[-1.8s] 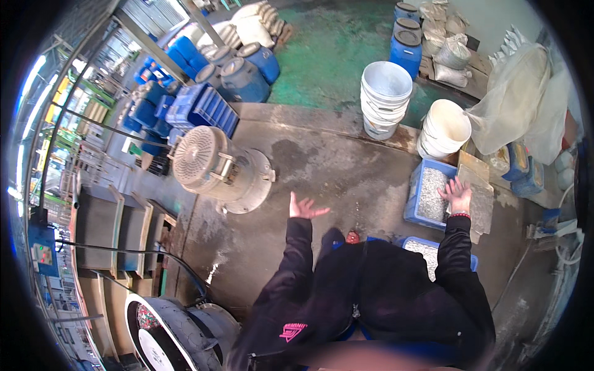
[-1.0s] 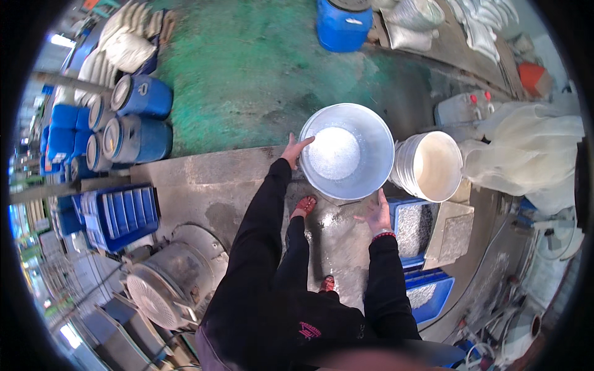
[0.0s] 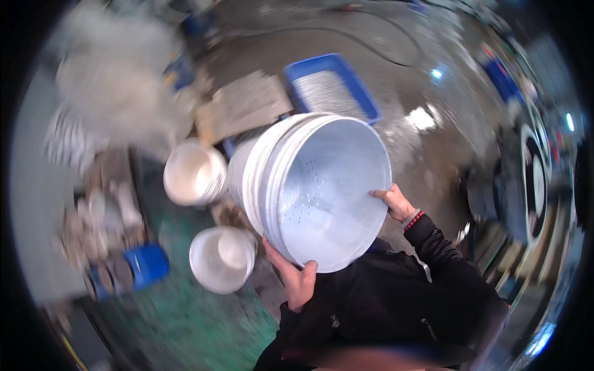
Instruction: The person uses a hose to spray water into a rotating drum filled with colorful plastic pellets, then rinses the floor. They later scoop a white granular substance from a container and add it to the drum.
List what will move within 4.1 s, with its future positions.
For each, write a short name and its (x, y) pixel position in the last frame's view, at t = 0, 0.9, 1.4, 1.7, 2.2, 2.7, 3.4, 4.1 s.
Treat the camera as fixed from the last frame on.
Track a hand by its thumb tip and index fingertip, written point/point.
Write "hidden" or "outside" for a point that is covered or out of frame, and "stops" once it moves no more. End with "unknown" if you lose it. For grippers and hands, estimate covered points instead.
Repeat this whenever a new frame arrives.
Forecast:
pale blue perforated bucket: (327, 193) (460, 149) (468, 148) (490, 190) (455, 213) (457, 187) stops
white plastic bucket: (255, 176) hidden hidden (438, 149) stops
left hand: (312, 264)/(271, 239) (446, 142)/(445, 135) (460, 138)/(457, 130) (481, 173)/(483, 162) (404, 130)/(398, 128) (375, 79)/(370, 79) (454, 35)/(451, 35) (472, 31)/(473, 31)
right hand: (374, 196)/(369, 185) (468, 174)/(470, 174) (478, 169)/(479, 171) (488, 216)/(486, 219) (449, 214)/(444, 214) (464, 192)/(460, 194) (484, 136)/(481, 137) (482, 88)/(486, 90)

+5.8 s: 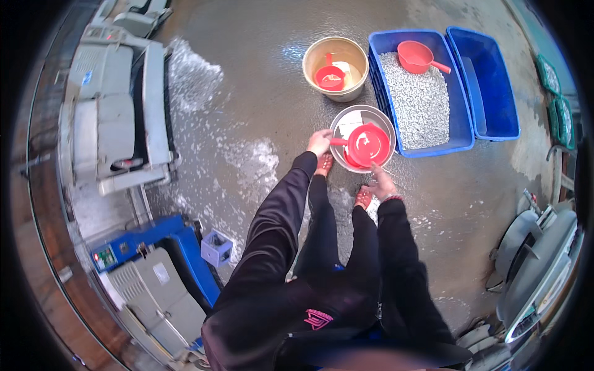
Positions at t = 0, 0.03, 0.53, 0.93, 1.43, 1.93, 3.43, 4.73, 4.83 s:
red plastic scoop: (353, 161) (353, 161) (352, 142) (352, 129) (350, 83) (484, 250) outside outside outside
red plastic scoop: (368, 145) (368, 145) (366, 164) (354, 156) (353, 140) (363, 131) stops
left hand: (324, 142)/(326, 135) (329, 136)/(331, 130) (359, 129)/(369, 131) (345, 133)/(344, 133) (315, 98)/(323, 88) (445, 239)/(460, 237) outside stops
right hand: (380, 171)/(380, 168) (375, 167)/(377, 165) (366, 168)/(374, 173) (364, 168)/(361, 167) (356, 150)/(342, 149) (379, 299)/(381, 295) outside outside outside

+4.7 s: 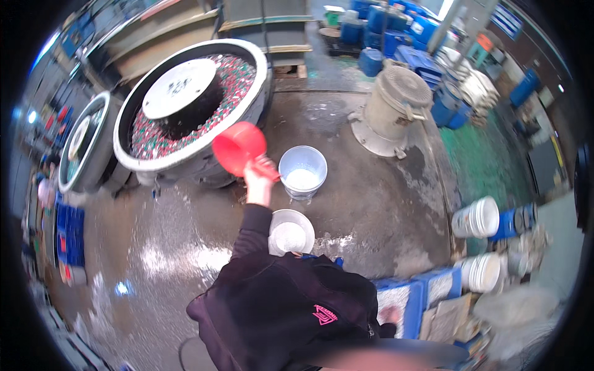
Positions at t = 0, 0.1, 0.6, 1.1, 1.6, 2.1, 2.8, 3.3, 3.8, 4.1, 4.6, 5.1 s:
red plastic scoop: (240, 148) (284, 129) (367, 127) (283, 221) (316, 250) (247, 241) (177, 147) (228, 117) (220, 99) (212, 96) (260, 211) (283, 249)
left hand: (252, 156)/(258, 159) (294, 144)/(298, 146) (367, 139)/(363, 138) (297, 214)/(298, 211) (318, 243)/(319, 237) (267, 230)/(260, 233) (183, 154)/(167, 148) (233, 119)/(239, 117) (230, 104)/(228, 107) (227, 100)/(228, 101) (280, 204)/(283, 225) (305, 234)/(288, 247)
right hand: (395, 306)/(391, 306) (391, 298)/(387, 299) (458, 163)/(457, 167) (401, 136)/(399, 138) (359, 119)/(355, 120) (365, 124)/(362, 125) (230, 75)/(230, 73) (221, 100)/(224, 102) (241, 85)/(239, 84) (241, 87)/(240, 87) (239, 79)/(238, 79) (245, 54)/(243, 55)

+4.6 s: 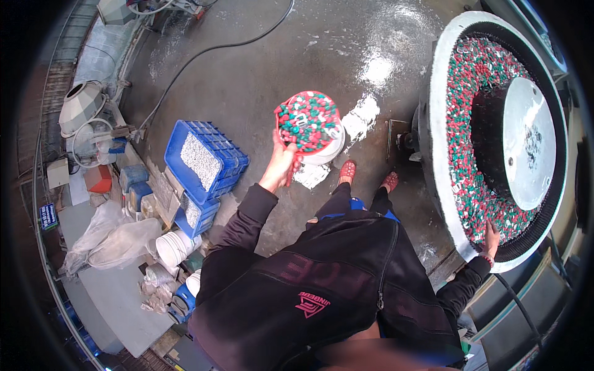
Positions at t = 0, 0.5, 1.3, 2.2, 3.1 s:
red plastic scoop: (308, 122) (281, 122) (462, 92) (481, 183) (283, 126)
left hand: (297, 147)/(279, 134) (283, 151)/(277, 127) (449, 95)/(463, 79) (463, 192)/(463, 190) (284, 153)/(259, 130)
right hand: (489, 222)/(490, 220) (503, 254)/(505, 251) (489, 207)/(491, 209) (487, 225)/(499, 218) (496, 225)/(503, 220)

